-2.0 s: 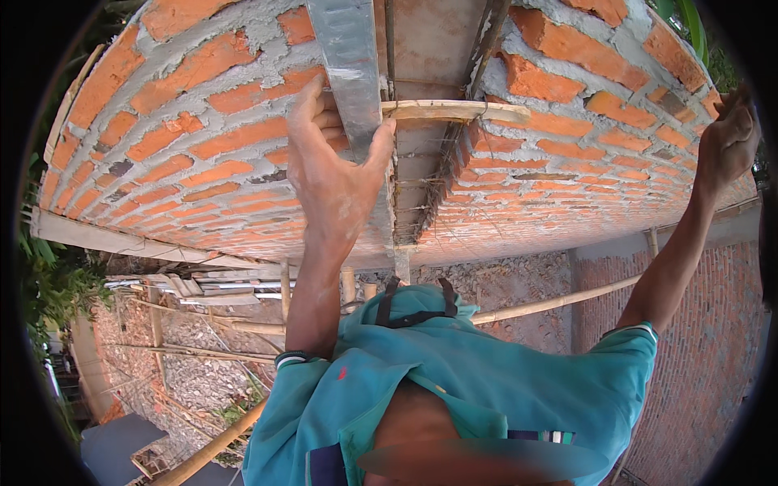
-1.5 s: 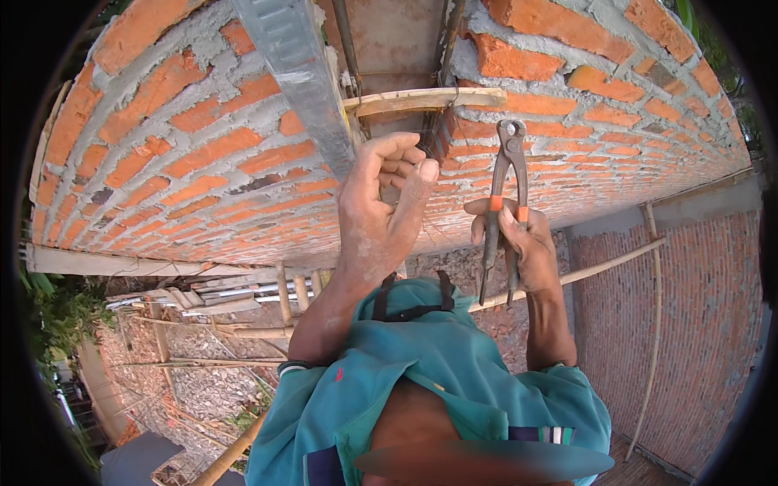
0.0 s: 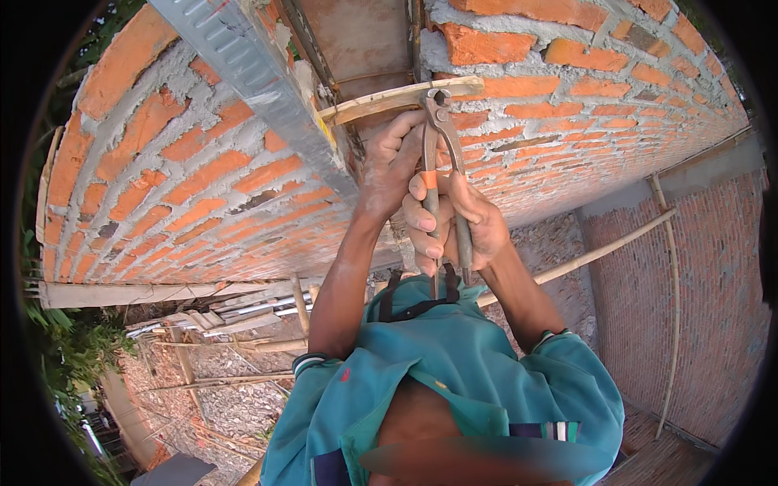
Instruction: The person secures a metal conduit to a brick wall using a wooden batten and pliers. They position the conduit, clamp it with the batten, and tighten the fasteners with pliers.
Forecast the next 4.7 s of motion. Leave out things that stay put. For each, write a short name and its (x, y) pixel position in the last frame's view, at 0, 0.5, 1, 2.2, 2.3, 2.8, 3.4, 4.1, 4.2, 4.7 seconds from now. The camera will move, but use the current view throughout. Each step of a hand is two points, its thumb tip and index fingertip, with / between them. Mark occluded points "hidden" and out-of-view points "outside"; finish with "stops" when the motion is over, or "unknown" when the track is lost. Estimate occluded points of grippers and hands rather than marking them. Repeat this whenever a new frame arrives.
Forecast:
pliers with orange-banded handles: (442, 168) (440, 158) (443, 170) (437, 178) (434, 176) (437, 180) (438, 200) (516, 254) (505, 242) (460, 112)
left hand: (422, 127)/(439, 123) (423, 122)/(438, 117) (423, 127)/(437, 124) (406, 144)/(420, 136) (405, 141)/(420, 135) (411, 138)/(422, 126) (387, 113)/(399, 109) (381, 129)/(394, 113) (378, 128)/(392, 112) (395, 102)/(404, 99)
right hand: (462, 162)/(419, 196) (426, 164)/(430, 195) (456, 164)/(404, 185) (427, 207)/(424, 228) (428, 209)/(417, 215) (461, 205)/(404, 205) (438, 214)/(418, 232) (492, 265)/(484, 242) (491, 269)/(486, 234) (489, 164)/(475, 111)

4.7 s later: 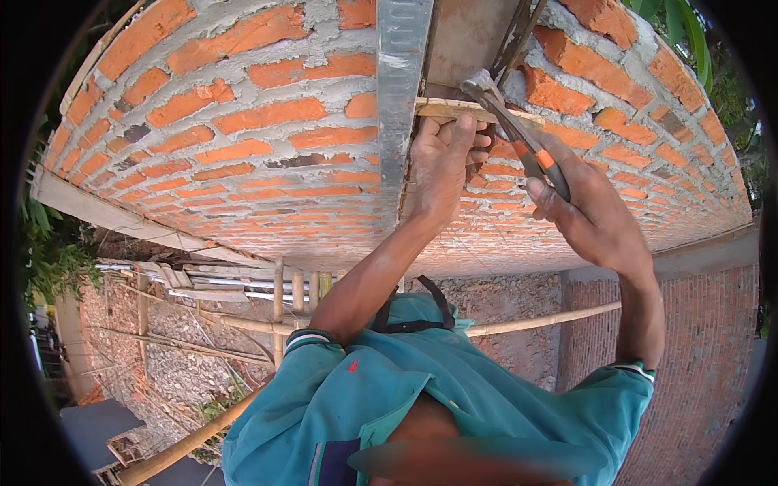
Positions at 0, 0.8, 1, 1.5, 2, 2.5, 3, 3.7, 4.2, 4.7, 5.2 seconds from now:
wooden batten: (474, 113) (486, 113) (490, 116) (491, 127) (485, 119) (488, 107) (492, 110) (461, 197) (346, 241) (321, 216) (338, 179)
pliers with orange-banded handles: (523, 141) (509, 103) (513, 104) (535, 131) (590, 153) (587, 142) (591, 157) (515, 243) (448, 141) (445, 143) (458, 158)
left hand: (467, 116)/(469, 116) (483, 105)/(481, 109) (484, 103)/(484, 108) (488, 114)/(487, 120) (474, 100)/(484, 112) (477, 91)/(490, 112) (499, 98)/(506, 116) (471, 226)/(470, 215) (319, 228)/(358, 221) (284, 208)/(302, 188) (295, 184)/(304, 168)
right hand: (536, 188)/(532, 144) (538, 132)/(559, 125) (536, 113)/(556, 105) (561, 145)/(569, 146) (561, 155)/(573, 142) (563, 126)/(554, 124) (568, 134)/(563, 137) (497, 239)/(490, 231) (422, 137)/(430, 135) (431, 146)/(437, 151) (442, 164)/(452, 155)

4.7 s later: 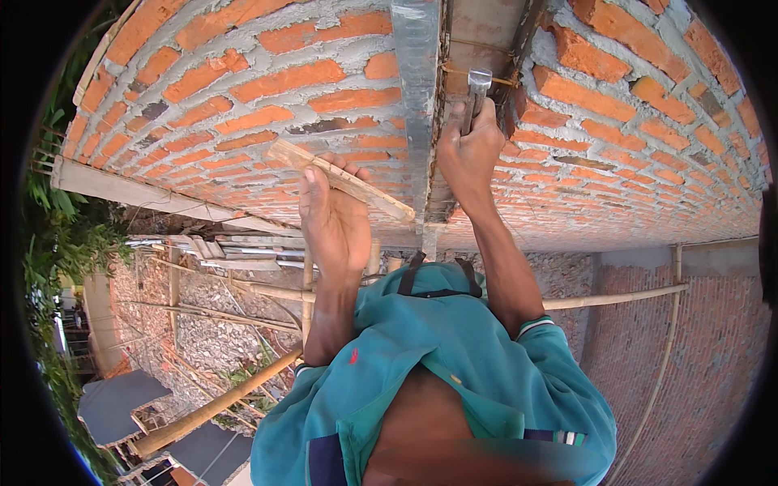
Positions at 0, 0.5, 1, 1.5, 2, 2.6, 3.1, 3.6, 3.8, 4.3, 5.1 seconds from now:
wooden batten: (342, 180) (359, 142) (467, 139) (548, 103) (487, 80) (469, 73) (469, 74) (465, 74) (466, 73) (515, 87) (486, 77)
pliers with orange-banded handles: (474, 107) (490, 124) (572, 227) (614, 178) (582, 126) (567, 124) (570, 128) (569, 129) (568, 129) (569, 128) (565, 134)
left hand: (304, 172)/(324, 153) (316, 148)/(325, 132) (413, 137)/(423, 131) (449, 105)/(392, 63) (434, 109)/(386, 70) (434, 110)/(374, 61) (436, 105)/(377, 60) (437, 106)/(381, 71) (437, 108)/(385, 68) (432, 90)/(374, 53) (423, 90)/(380, 56)
right hand: (459, 110)/(466, 115) (472, 129)/(482, 121) (548, 197)/(564, 179) (607, 145)/(606, 139) (560, 97)/(560, 90) (538, 90)/(547, 88) (545, 95)/(549, 90) (549, 92)/(550, 89) (548, 93)/(550, 87) (548, 91)/(554, 86) (550, 86)/(557, 76)

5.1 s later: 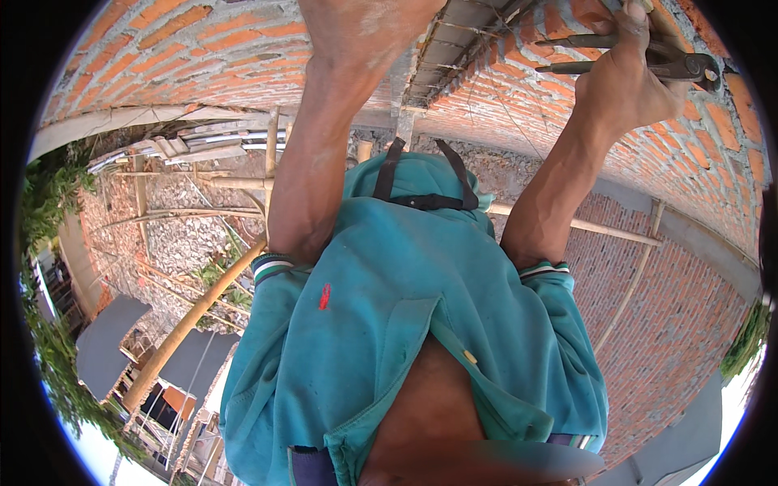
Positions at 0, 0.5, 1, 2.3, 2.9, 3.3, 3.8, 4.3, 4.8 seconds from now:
pliers with orange-banded handles: (635, 63) (640, 62) (634, 61) (659, 231) (462, 173) (402, 159) (420, 180) (427, 177) (413, 175)
left hand: outside outside outside outside (413, 88)/(440, 95) (307, 188)/(317, 189) (356, 182)/(360, 185) (396, 181)/(400, 185) (382, 231)/(381, 234)
right hand: (636, 2)/outside (623, 12)/(627, 11) (613, 13)/(620, 15) (689, 222)/(682, 191) (427, 203)/(424, 173) (395, 174)/(399, 179) (416, 188)/(418, 192) (421, 188)/(423, 192) (408, 189)/(418, 195)

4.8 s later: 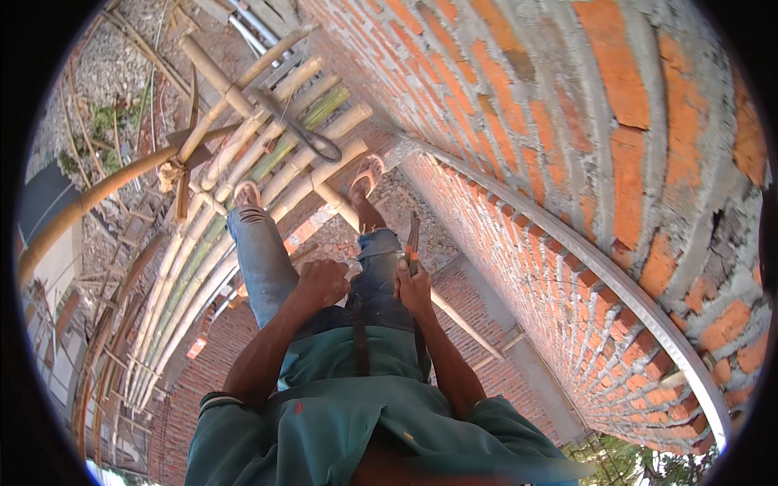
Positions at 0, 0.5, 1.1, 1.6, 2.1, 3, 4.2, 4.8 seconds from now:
pliers with orange-banded handles: (412, 250) outside (711, 416) hidden hidden hidden hidden hidden
left hand: (343, 281)/(336, 278) (384, 267)/(365, 258) (533, 348)/(480, 326) unknown
right hand: (401, 264)/(401, 269) outside/(638, 471) (704, 429)/(717, 411) (521, 410)/(583, 364) (443, 307)/(441, 296) (355, 325)/(348, 294) (417, 369)/(398, 357) (495, 406)/(515, 392)

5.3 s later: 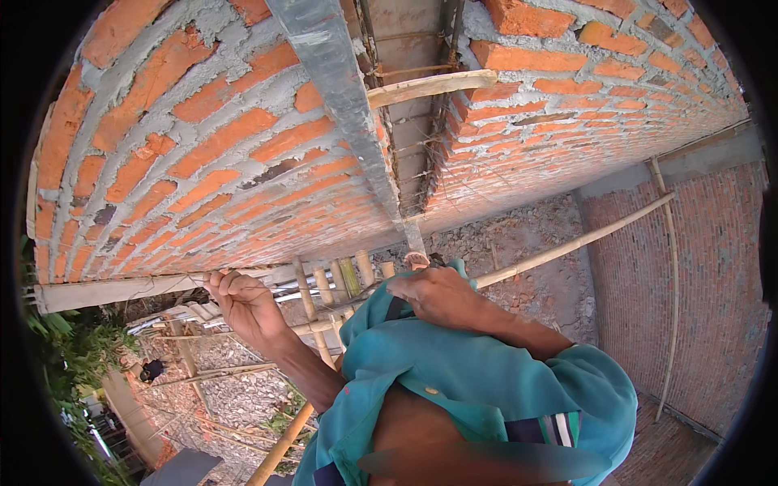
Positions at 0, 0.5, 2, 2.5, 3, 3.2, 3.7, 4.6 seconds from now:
wooden batten: (413, 89) (413, 89) (408, 67) stops
thin tie wire: (204, 279) (193, 281) (521, 173) (552, 132) (557, 115) (556, 113) (545, 59) (614, 92)
left hand: (208, 285)/(210, 281) (203, 276)/(203, 272) (428, 49)/(443, 74) (417, 53)/(429, 73) (421, 59)/(431, 74) (425, 59)/(432, 75) (425, 54)/(417, 42) (425, 49)/(430, 27)
right hand: (407, 302)/(389, 289) (404, 314)/(394, 314) (520, 189)/(508, 177) (556, 157)/(558, 130) (562, 143)/(564, 117) (564, 138)/(566, 111) (576, 96)/(558, 60) (510, 59)/(507, 46)

